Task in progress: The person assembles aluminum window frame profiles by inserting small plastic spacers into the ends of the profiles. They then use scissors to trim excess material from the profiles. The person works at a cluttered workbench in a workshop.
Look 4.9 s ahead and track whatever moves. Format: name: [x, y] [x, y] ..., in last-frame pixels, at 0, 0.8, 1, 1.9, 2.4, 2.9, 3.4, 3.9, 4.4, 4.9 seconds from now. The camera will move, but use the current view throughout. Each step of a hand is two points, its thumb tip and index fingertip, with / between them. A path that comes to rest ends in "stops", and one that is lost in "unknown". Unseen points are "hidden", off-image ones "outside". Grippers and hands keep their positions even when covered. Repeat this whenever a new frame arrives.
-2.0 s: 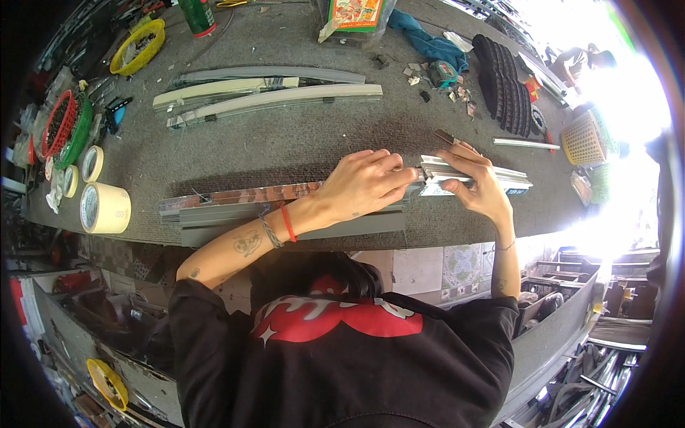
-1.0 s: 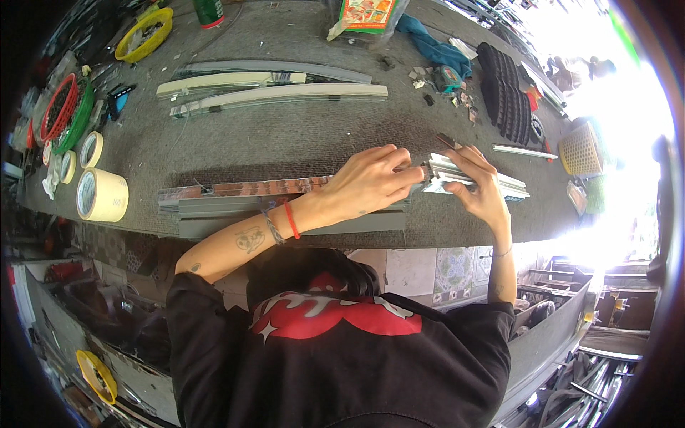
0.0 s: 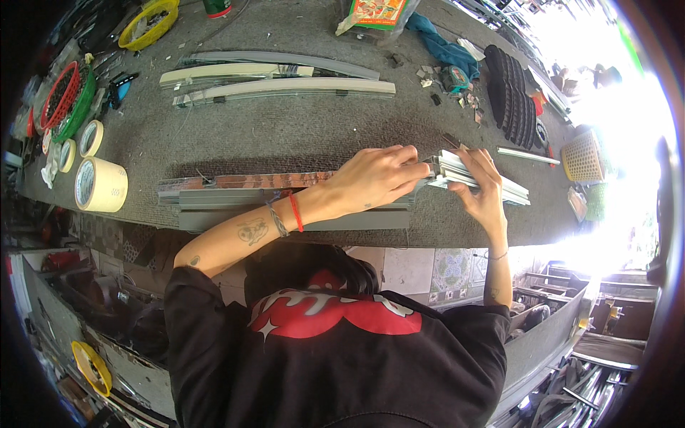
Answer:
white aluminum profile with blue label: [479, 179] [480, 181] [481, 175] [471, 177] [444, 177] [433, 176] stops
gray pleated screen with copper-colored strip: [283, 186] [283, 187] [281, 186] [271, 185] [245, 187] [244, 189] stops
left hand: [413, 185]/[420, 174] [413, 188]/[422, 178] [413, 177]/[421, 170] [358, 186]/[355, 159] [326, 189]/[328, 167] [349, 186]/[341, 168] [346, 186]/[340, 171] [345, 182]/[341, 169] [348, 186]/[342, 168] [348, 180]/[335, 169]
right hand: [442, 189]/[455, 150] [445, 192]/[451, 156] [445, 185]/[448, 151] [424, 189]/[429, 154] [386, 194]/[390, 159] [377, 197]/[382, 159] stops

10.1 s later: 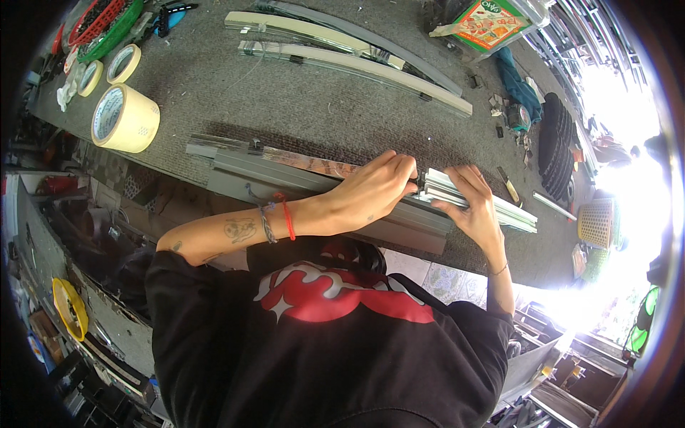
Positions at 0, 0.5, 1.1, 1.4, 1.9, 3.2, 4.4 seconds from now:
white aluminum profile with blue label: [482, 201] [481, 203] [481, 204] [480, 205] [483, 204] [519, 225] [526, 213]
gray pleated screen with copper-colored strip: [304, 168] [305, 166] [307, 167] [306, 166] [309, 165] [348, 171] [363, 171]
left hand: [408, 190]/[404, 177] [408, 189]/[403, 179] [408, 196]/[406, 181] [409, 200]/[406, 185] [410, 193]/[409, 182] [434, 176]/[434, 165] [460, 191]/[474, 180]
right hand: [431, 206]/[446, 172] [428, 210]/[442, 174] [427, 211]/[443, 174] [427, 210]/[444, 174] [437, 204]/[454, 166] [478, 209]/[495, 184] [486, 220]/[503, 181]

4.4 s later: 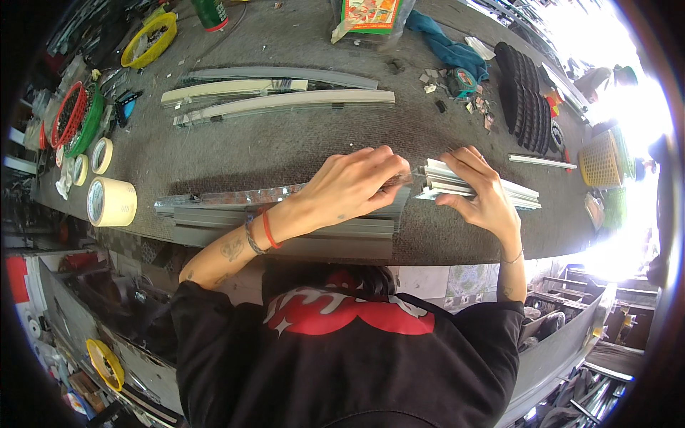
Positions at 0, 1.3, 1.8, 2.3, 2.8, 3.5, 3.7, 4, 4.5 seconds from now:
white aluminum profile with blue label: [482, 185] [479, 189] [478, 189] [465, 185] [452, 184] [428, 181] [424, 181] stops
gray pleated screen with copper-colored strip: [278, 200] [280, 203] [272, 199] [265, 203] [260, 201] [250, 203] stops
left hand: [391, 186]/[398, 171] [391, 198]/[399, 189] [355, 199]/[358, 173] [362, 199]/[368, 187] [353, 199]/[353, 181] [331, 204]/[328, 183] [334, 205]/[330, 185] [336, 207]/[330, 187] [330, 211]/[323, 177]
right hand: [434, 207]/[442, 158] [427, 210]/[435, 163] [423, 207]/[427, 167] [416, 209]/[415, 166] [398, 206]/[398, 164] [367, 210]/[365, 170] [365, 211]/[362, 169] stops

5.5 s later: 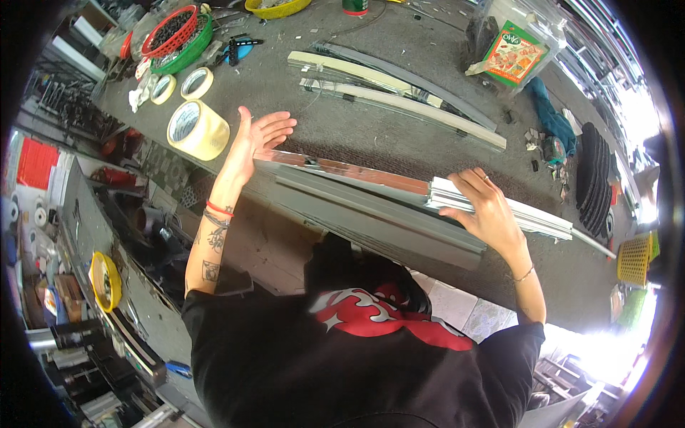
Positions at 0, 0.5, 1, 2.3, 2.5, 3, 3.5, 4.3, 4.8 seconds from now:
white aluminum profile with blue label: [503, 211] [435, 189] [420, 180] [380, 168] [371, 165] [371, 154] [394, 133] [383, 135] [395, 151]
gray pleated screen with copper-colored strip: [348, 177] [309, 159] [331, 171] [295, 156] [315, 173] [345, 165] [364, 154] [371, 160] [387, 169]
left hand: [243, 106]/[287, 115] [262, 97]/[306, 110] [318, 154]/[324, 141] [293, 83]/[320, 102] [291, 84]/[317, 98] [295, 131]/[297, 105] [296, 154]/[294, 115] [285, 121]/[291, 95] [291, 123]/[298, 109]
right hand: [443, 216]/[453, 179] [362, 184]/[377, 151] [358, 184]/[373, 147] [316, 165]/[331, 137] [305, 156]/[317, 131] [300, 127]/[307, 109] [313, 107]/[325, 91] [401, 123]/[404, 104] [505, 206]/[505, 208]

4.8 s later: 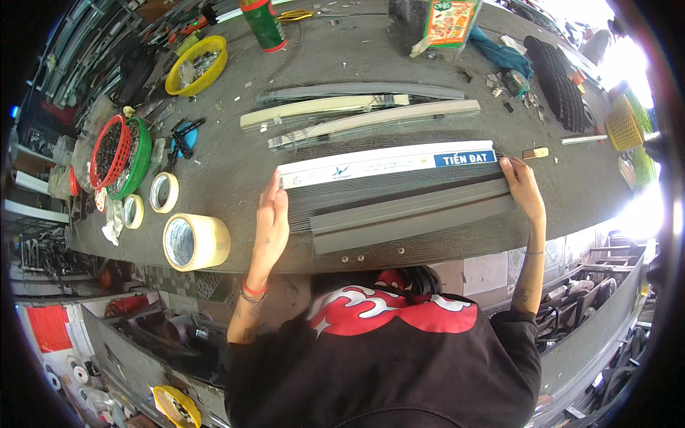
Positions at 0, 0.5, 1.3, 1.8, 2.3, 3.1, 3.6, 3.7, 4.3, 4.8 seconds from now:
white aluminum profile with blue label: [387, 164] [393, 163] [394, 188] [398, 176] stops
gray pleated screen with copper-colored strip: [391, 186] [397, 184] [398, 205] [395, 193] stops
small dark plastic piece: hidden hidden hidden hidden hidden [185, 399] hidden hidden hidden [478, 279]
left hand: [281, 190]/[277, 171] [406, 244]/[418, 173] [412, 233]/[406, 167] [360, 252]/[319, 225] [209, 352]/[206, 349] [254, 397]/[261, 396] [265, 413]/[272, 410] [275, 414]/[281, 412] [450, 329]/[455, 329] [454, 268]/[448, 262]
right hand: [502, 159]/[502, 158] [497, 187]/[508, 158] [504, 220]/[508, 166] [500, 132]/[499, 96] [299, 225]/[311, 173] [183, 401]/[181, 403] outside outside [448, 347]/[462, 336] [482, 267]/[478, 265]

